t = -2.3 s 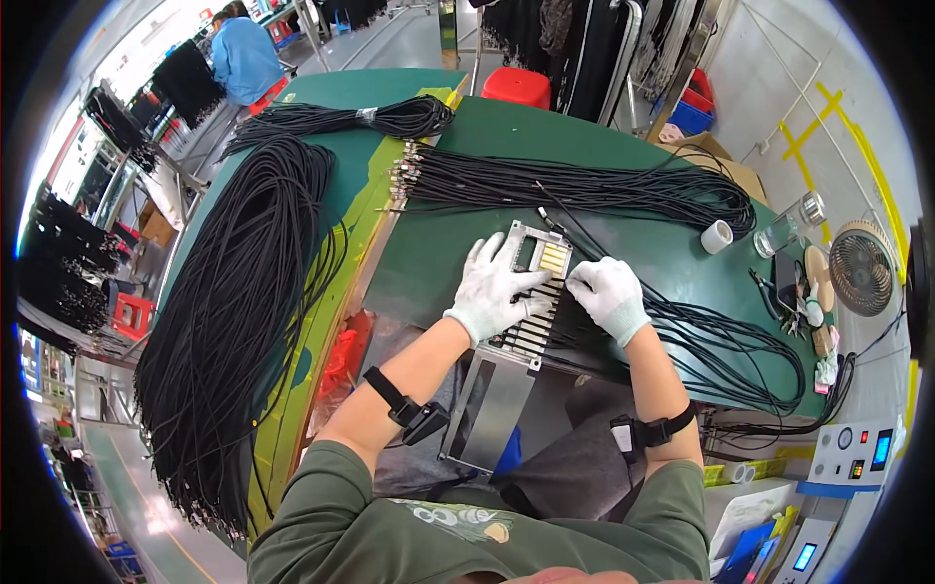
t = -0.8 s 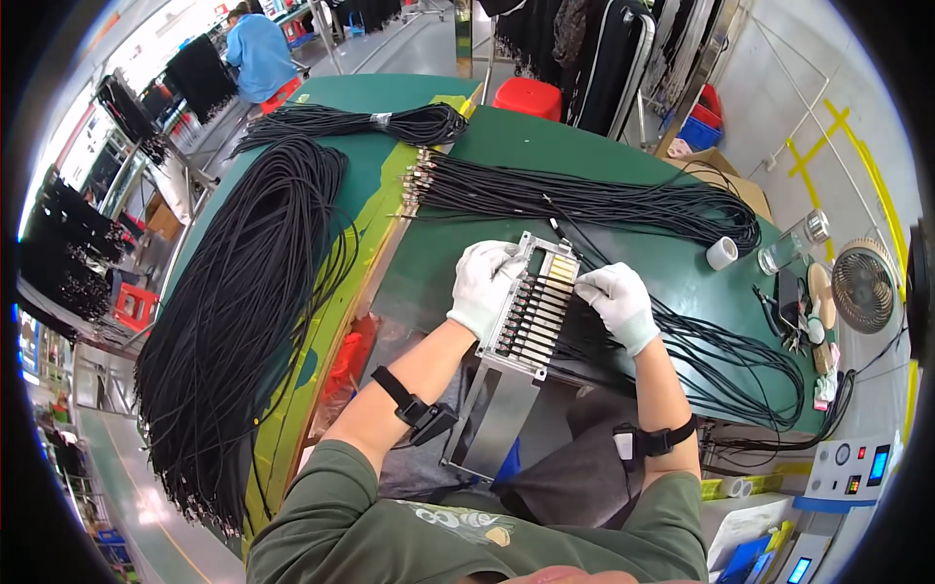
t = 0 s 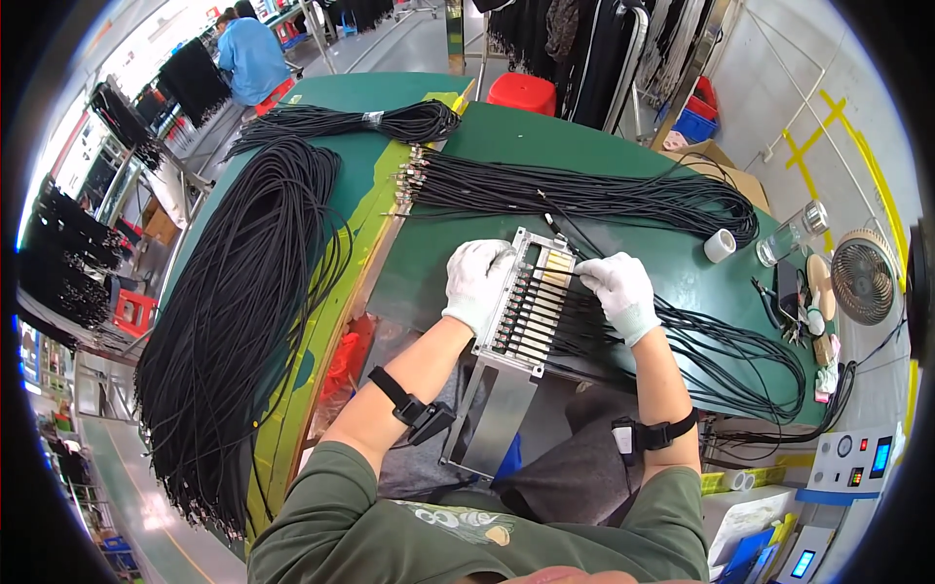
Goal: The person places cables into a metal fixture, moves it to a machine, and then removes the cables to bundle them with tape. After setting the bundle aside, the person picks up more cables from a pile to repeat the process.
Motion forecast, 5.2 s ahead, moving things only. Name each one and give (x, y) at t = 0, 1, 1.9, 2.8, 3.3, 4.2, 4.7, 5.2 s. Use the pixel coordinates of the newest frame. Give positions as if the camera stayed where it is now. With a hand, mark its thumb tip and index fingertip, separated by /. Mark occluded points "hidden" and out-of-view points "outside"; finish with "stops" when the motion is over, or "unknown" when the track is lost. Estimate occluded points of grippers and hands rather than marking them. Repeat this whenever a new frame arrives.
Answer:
bunch of black cables: (706, 350) (709, 351) (713, 355) (706, 349) (711, 353) (698, 350) (688, 334) (689, 336)
left hand: (507, 258)/(505, 250) (544, 291)/(545, 274) (534, 278)/(524, 266) (513, 253)/(510, 248) (543, 288)/(548, 272) (543, 267)/(538, 259) (548, 269)/(538, 265) (531, 249)/(525, 247)
right hand: (582, 278)/(582, 273) (594, 266)/(601, 262) (565, 293)/(568, 283) (569, 273)/(574, 271) (584, 261)/(588, 255) (556, 277)/(561, 266) (568, 284)/(571, 277) (586, 273)/(587, 264)

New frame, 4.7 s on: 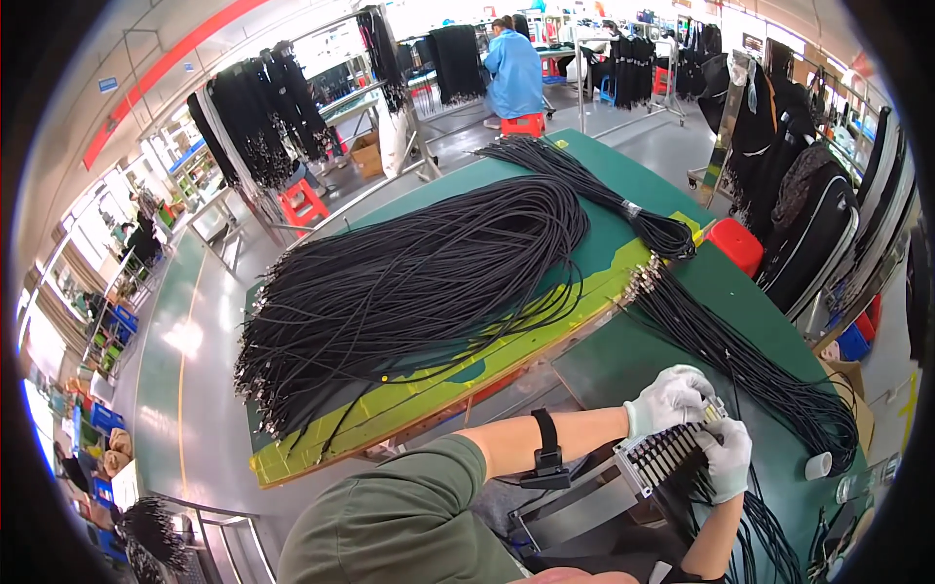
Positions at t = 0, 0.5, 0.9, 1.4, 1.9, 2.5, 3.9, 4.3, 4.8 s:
bunch of black cables: (757, 526) (755, 526) (764, 516) (766, 536) (766, 545) (768, 539) (765, 541) (764, 542) (755, 542)
left hand: (701, 417)/(696, 410) (697, 394)/(692, 390) (684, 383)/(682, 375) (681, 387)/(682, 378) (687, 436)/(702, 415) (690, 381)/(686, 377) stops
right hand: (703, 438)/(709, 433) (721, 437)/(726, 430) (717, 426)/(721, 421) (719, 432)/(722, 429) (736, 417)/(741, 416) (723, 436)/(733, 427) (725, 426)/(728, 428) (726, 428)/(728, 429) (719, 432)/(716, 417)

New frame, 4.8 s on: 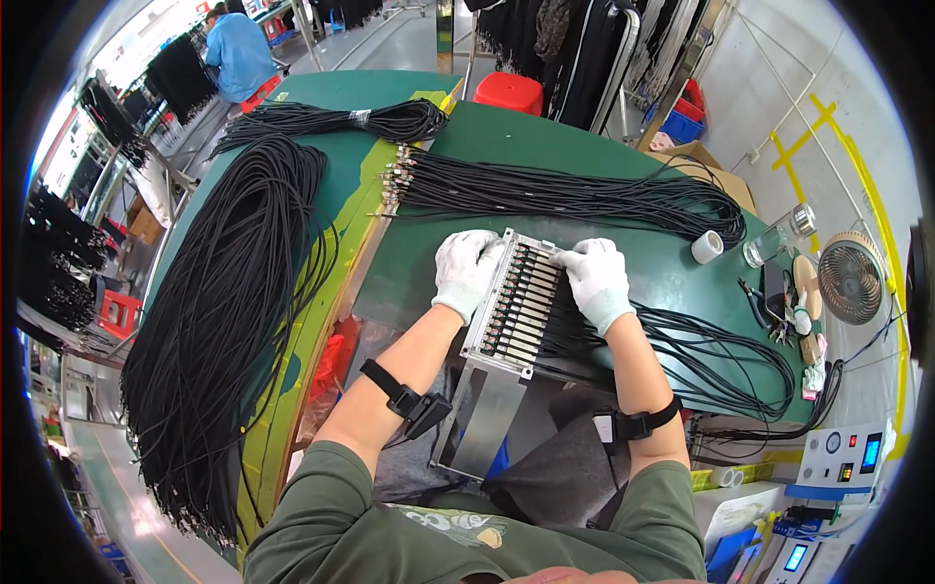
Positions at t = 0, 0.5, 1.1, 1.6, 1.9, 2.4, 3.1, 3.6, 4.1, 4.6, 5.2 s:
left hand: (497, 247)/(492, 241) (477, 278)/(482, 273) (477, 283)/(481, 272) (505, 286)/(503, 279) (504, 281)/(502, 275) (500, 286)/(496, 279) (499, 290)/(499, 278) (499, 289)/(500, 277) (502, 284)/(498, 274) (507, 289)/(503, 276) (510, 289)/(505, 276)
right hand: (568, 270)/(555, 258) (496, 424)/(463, 417) (560, 283)/(563, 266) (558, 294)/(554, 270) (558, 294)/(551, 270) (557, 296)/(558, 260) (554, 305)/(557, 264) unknown

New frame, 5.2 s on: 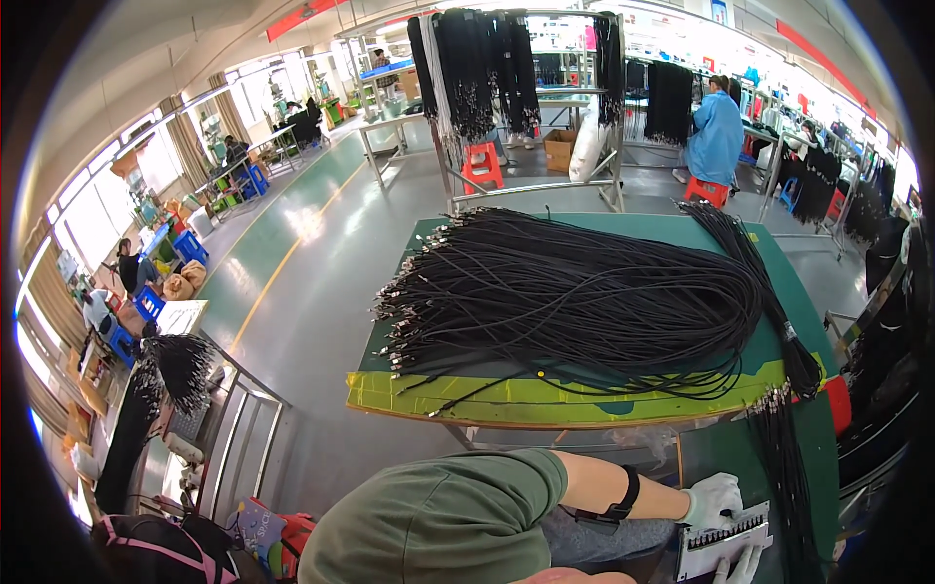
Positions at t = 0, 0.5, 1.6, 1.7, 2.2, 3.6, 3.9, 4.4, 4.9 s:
left hand: (721, 529)/(729, 520) (723, 530)/(730, 520) (719, 519)/(724, 512) (719, 519)/(724, 512) (720, 520)/(726, 512) (720, 519)/(727, 512) (724, 524)/(732, 516) (720, 526)/(729, 518) (720, 497)/(730, 494)

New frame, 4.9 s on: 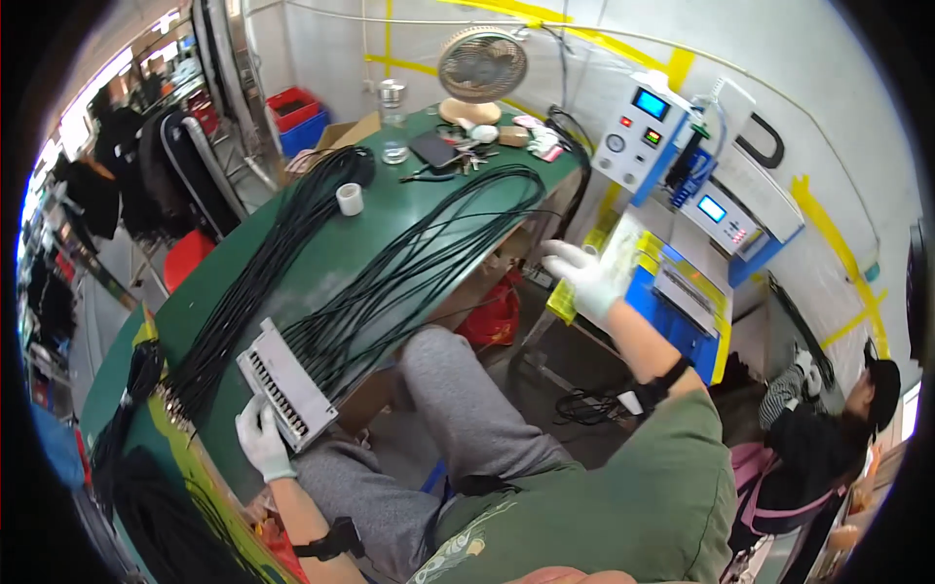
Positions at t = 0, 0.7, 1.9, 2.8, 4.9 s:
metal cable fixture with hinged lid: (286, 385) (286, 385) (280, 369) (798, 184) (686, 299)
metal cable fixture with hinged lid: (684, 296) (681, 293) (312, 408) (301, 360) (295, 363)
bunch of black cables: (412, 266) (412, 266) (451, 235) (720, 349) (641, 382)
bunch of black cables: (592, 403) (639, 369) (410, 409) (421, 389) (424, 399)
left hand: (268, 406)/(261, 396) (251, 424)/(249, 410) (331, 442)/(324, 416) (279, 393)/(280, 371) (262, 396)/(272, 383)
right hand: (558, 267)/(554, 249) (712, 294)/(718, 309) (259, 352)/(272, 330) (802, 220)/(779, 211) (719, 307)/(720, 316)

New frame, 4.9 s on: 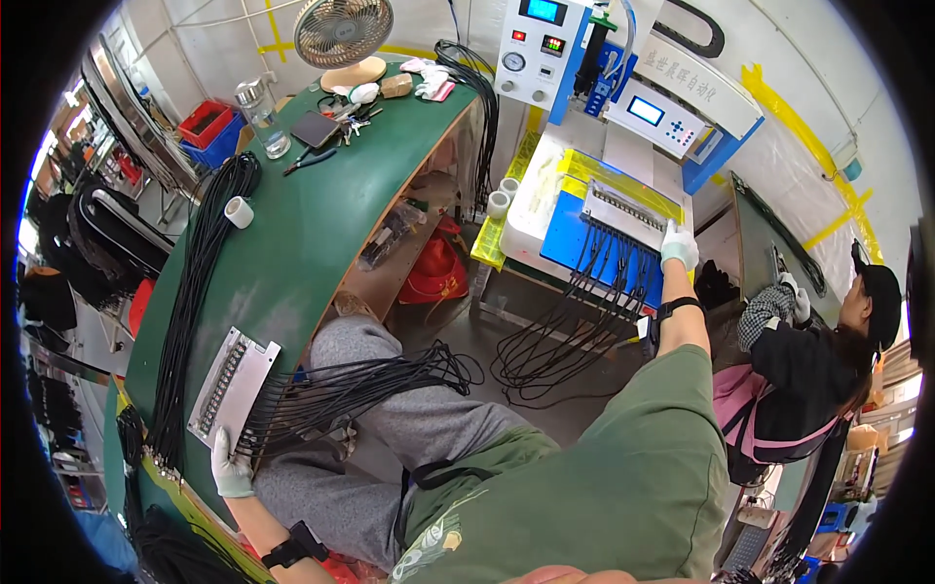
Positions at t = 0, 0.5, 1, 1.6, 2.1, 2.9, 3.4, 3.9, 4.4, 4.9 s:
metal cable fixture with hinged lid: (234, 390) (237, 385) (243, 383) (255, 370) (224, 430) (252, 379) stops
bunch of black cables: (581, 324) (597, 266) (597, 266) (597, 266) (597, 266) (597, 266) (597, 266) (597, 266) hidden hidden
bunch of black cables: (358, 390) (327, 388) (316, 388) (318, 385) (276, 443) (312, 408) (291, 403) (317, 378) (278, 414) (147, 386)
left hand: (217, 430)/(223, 414) (230, 412)/(231, 395) (262, 415)/(223, 410) (269, 414)/(242, 423) (220, 451)/(188, 443) (273, 447)/(227, 428) (274, 444)/(229, 427) (301, 433)/(266, 391) (197, 410)/(222, 409) (142, 449)/(152, 429)
right hand: (667, 220)/(672, 229) (661, 291)/(668, 274) (538, 148)/(533, 136) (283, 309)/(289, 302) (225, 396)/(205, 379) (305, 426)/(286, 426) (280, 412)/(287, 418) (319, 399)/(335, 401) (353, 392)/(346, 385) (184, 204)/(168, 210)

